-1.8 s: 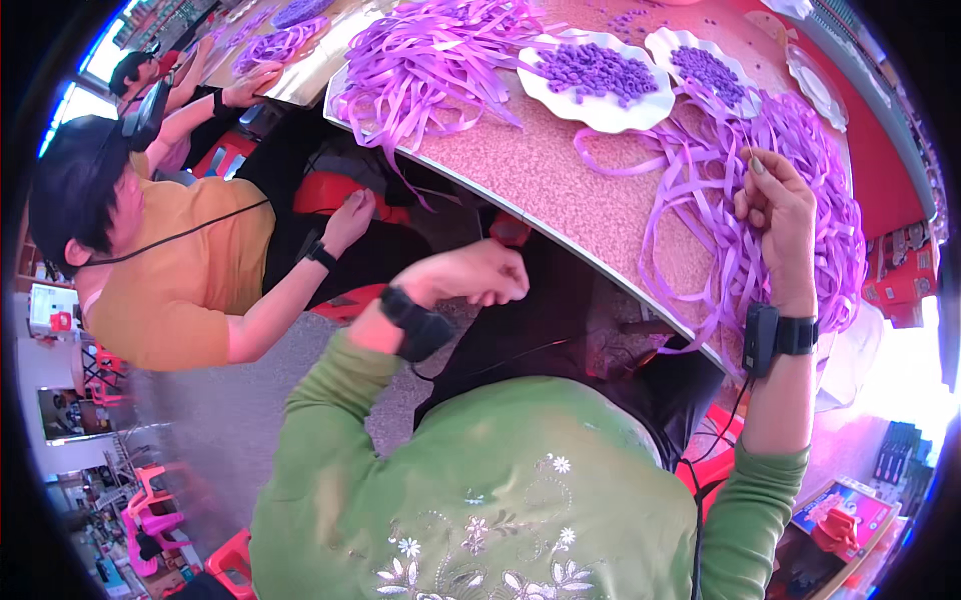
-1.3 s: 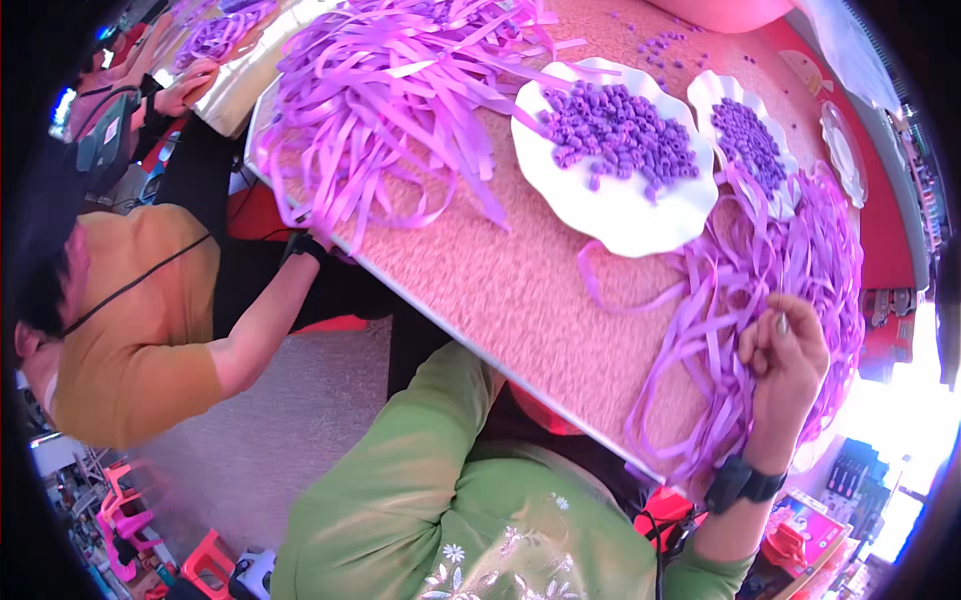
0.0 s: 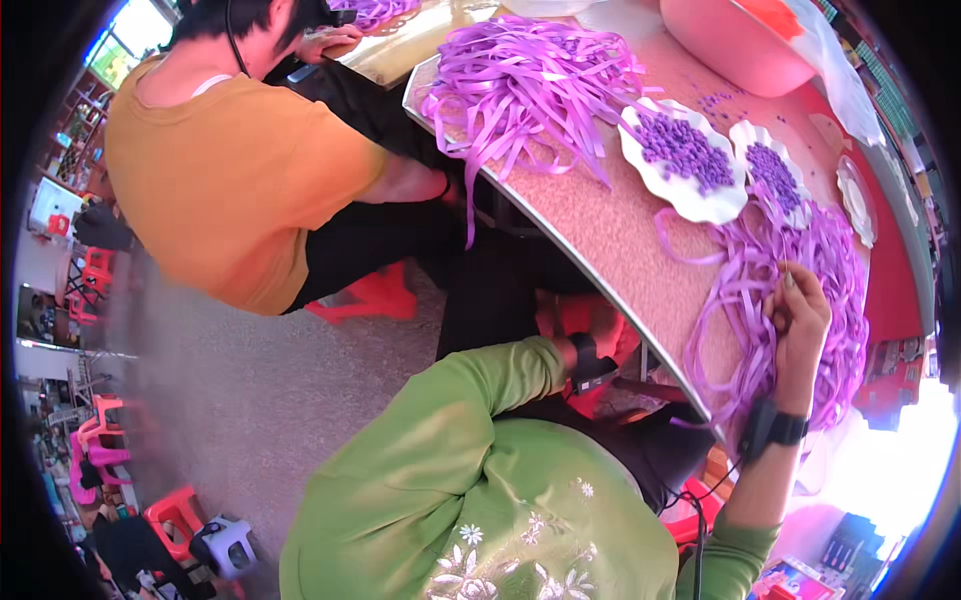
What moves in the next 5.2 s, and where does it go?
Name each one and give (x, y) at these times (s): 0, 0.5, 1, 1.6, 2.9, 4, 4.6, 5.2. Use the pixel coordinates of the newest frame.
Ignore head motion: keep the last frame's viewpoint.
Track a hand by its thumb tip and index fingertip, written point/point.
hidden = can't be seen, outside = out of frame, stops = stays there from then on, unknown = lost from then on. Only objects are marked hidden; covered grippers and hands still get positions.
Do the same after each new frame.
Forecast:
thin metal needle: (781, 264) (778, 257) (778, 252) (776, 253) (774, 248) (819, 249) (814, 249) (784, 250)
purple ribbon strand: hidden hidden hidden hidden (706, 412) (706, 412) (708, 441) (816, 319)
left hand: (624, 319)/(621, 323) (608, 357)/(610, 353) (604, 365)/(608, 360) (613, 367)/(616, 364) (632, 387)/(629, 377) (745, 423)/(745, 424) (711, 412)/(727, 424) (850, 268)/(862, 267)
right hand: (789, 276)/(781, 262) (784, 268)/(777, 255) (784, 265)/(775, 255) (781, 264)/(772, 252) (778, 258)/(771, 250) (824, 264)/(815, 257) (817, 261)/(807, 253) (786, 259)/(778, 257)

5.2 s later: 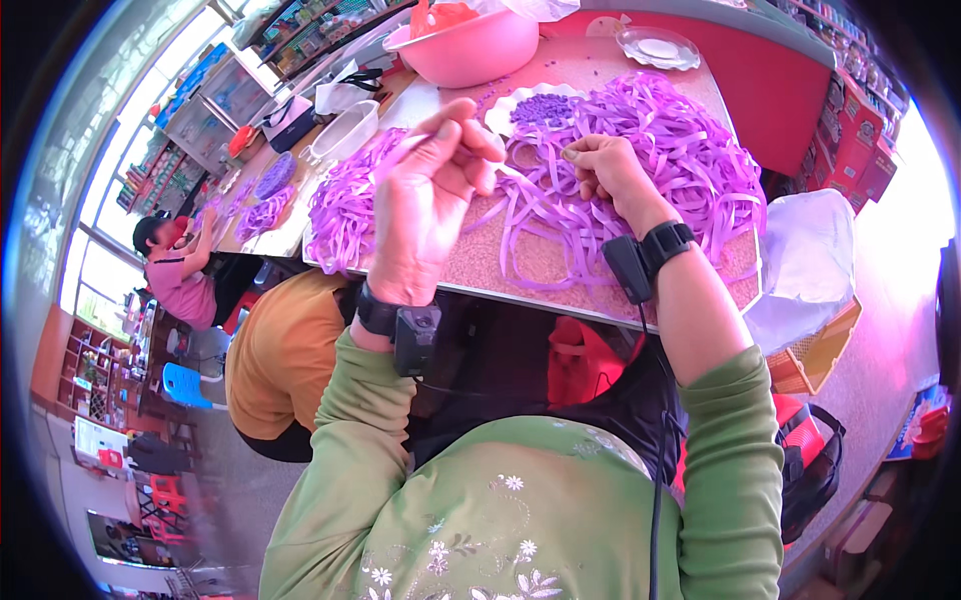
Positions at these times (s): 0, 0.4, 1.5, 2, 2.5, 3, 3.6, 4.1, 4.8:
thin metal needle: (562, 148) (567, 125) (592, 121) (626, 107) (609, 129) (613, 133) (614, 135) hidden hidden
purple ribbon strand: (495, 168) (529, 153) (582, 168) (597, 162) (590, 163) (589, 164) (590, 164) (587, 162) (580, 165)
left hand: (448, 126)/(473, 108) (515, 132)/(543, 149) (591, 138)/(591, 129) (587, 124)/(595, 127) (579, 126)/(590, 127) (579, 126)/(590, 127) (580, 126)/(591, 126) (581, 127)/(582, 128) (568, 126)/(569, 131)
right hand: (568, 152)/(565, 157) (577, 134)/(570, 137) (598, 121)/(594, 116) (639, 111)/(629, 105) (632, 135)/(624, 129) (639, 141)/(630, 134) (641, 143)/(632, 135) (636, 160)/(620, 122) (633, 155)/(609, 115)

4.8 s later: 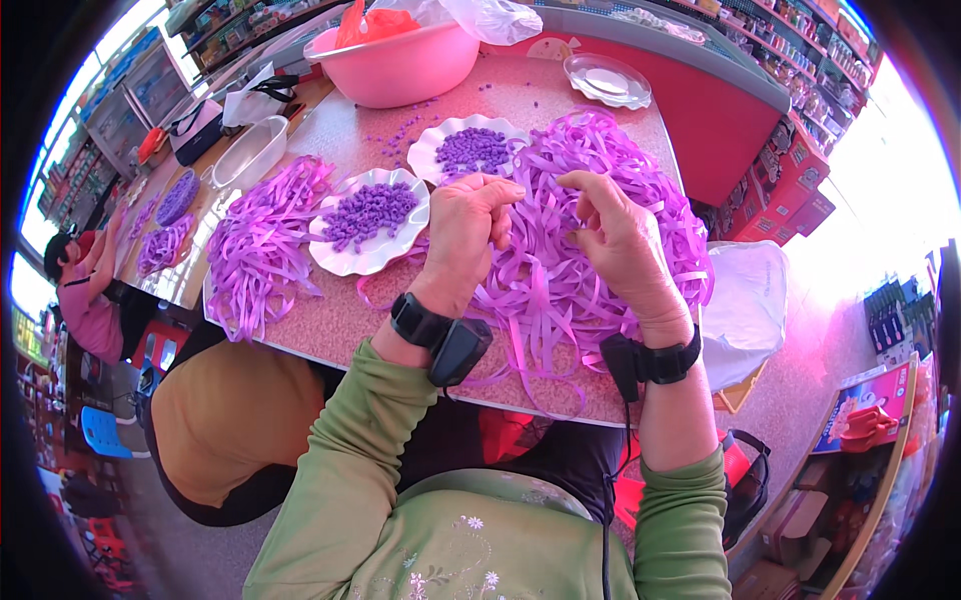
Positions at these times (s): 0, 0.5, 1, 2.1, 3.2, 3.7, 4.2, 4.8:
purple ribbon strand: (522, 234) (529, 236) (535, 238) (544, 243) (538, 253) (539, 259) (539, 247) (542, 266)
left hand: (514, 188)/(514, 192) (524, 192)/(519, 198) (531, 195)/(532, 194) (535, 199)/(545, 198) (540, 212)/(536, 210) (543, 217)/(538, 218) (546, 203)/(543, 205) (576, 227)/(576, 219)
right hand: (585, 229)/(568, 183) (575, 223)/(562, 194) (582, 217)/(570, 197) (586, 222)/(575, 214) (585, 247)/(575, 221) (590, 227)/(586, 217) (590, 225)/(576, 213) (593, 225)/(581, 211)

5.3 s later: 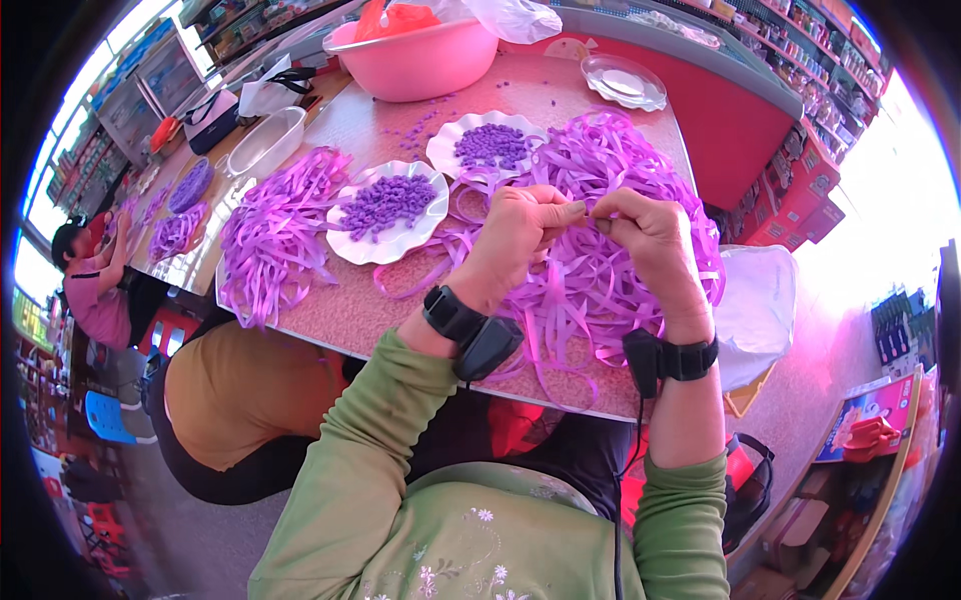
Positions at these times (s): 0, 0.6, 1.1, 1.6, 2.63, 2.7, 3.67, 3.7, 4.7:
thin metal needle: (590, 216) (608, 208) (612, 210) (608, 212) hidden hidden (587, 214) (587, 215) (615, 217)
purple ribbon strand: (559, 252) (581, 227) (587, 227) (581, 230) hidden hidden (548, 253) (549, 254) (555, 232)
left hand: (579, 202)/(580, 219) (586, 199)/(572, 217) (601, 202)/(591, 216) (592, 204)/(586, 219) (570, 192)/(578, 201) (557, 188)/(574, 199) (555, 206)/(554, 211) (556, 206)/(555, 211) (551, 202)/(550, 177)
right hand: (607, 223)/(600, 214) (634, 214)/(628, 210) (635, 213)/(629, 210) (634, 213)/(627, 211) (627, 211)/(622, 204) (618, 209)/(612, 202) (617, 217)/(607, 210) (616, 219)/(606, 211) (628, 224)/(625, 217)

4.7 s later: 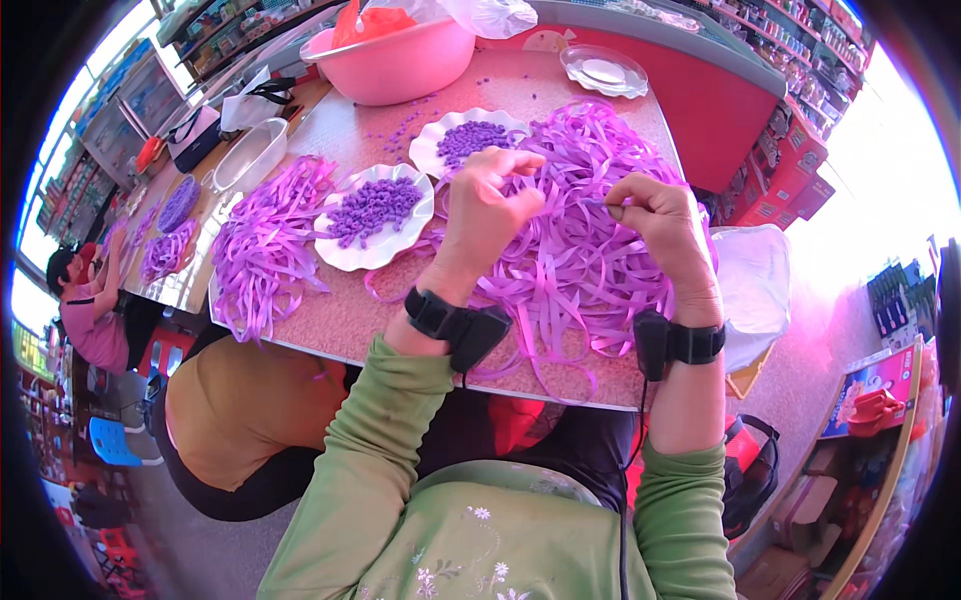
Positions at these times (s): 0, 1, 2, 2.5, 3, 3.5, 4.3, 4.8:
thin metal needle: (604, 206) (595, 220) (597, 211) (595, 218) (591, 215) (587, 212) (589, 210) (677, 149)
purple ribbon strand: (544, 225) (578, 239) (578, 235) (577, 235) (567, 228) (570, 230) (577, 233) (581, 152)
left hand: (538, 195)/(535, 170) (577, 225)/(578, 216) (584, 221)/(581, 201) (579, 219)/(578, 217) (573, 204)/(565, 213) (572, 210)/(567, 215) (591, 225)/(587, 210) (519, 167)/(520, 186)
right hand: (617, 212)/(613, 205) (611, 225)/(604, 207) (608, 221)/(606, 207) (604, 227)/(599, 208) (613, 214)/(603, 194) (602, 216)/(597, 209) (610, 213)/(597, 207) (686, 171)/(682, 156)

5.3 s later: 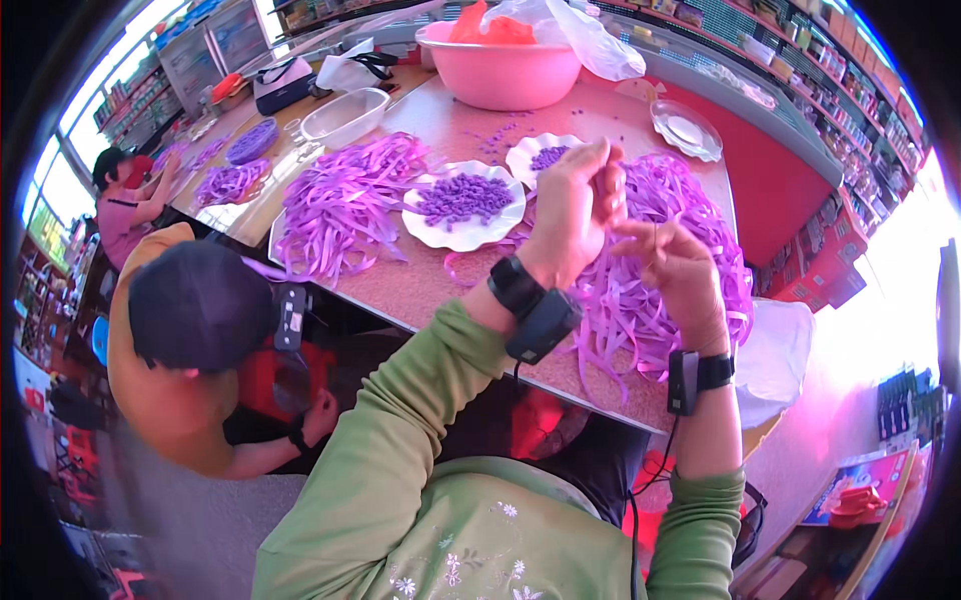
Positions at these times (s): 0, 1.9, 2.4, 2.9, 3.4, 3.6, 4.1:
left hand: (603, 144)/(619, 163) (126, 579)/outside unknown
right hand: (660, 248)/(657, 247) (634, 246)/(634, 247) (640, 240)/(638, 244) (651, 240)/(646, 244) (656, 246)/(654, 249) (666, 249)/(663, 254) (651, 248)/(646, 249)

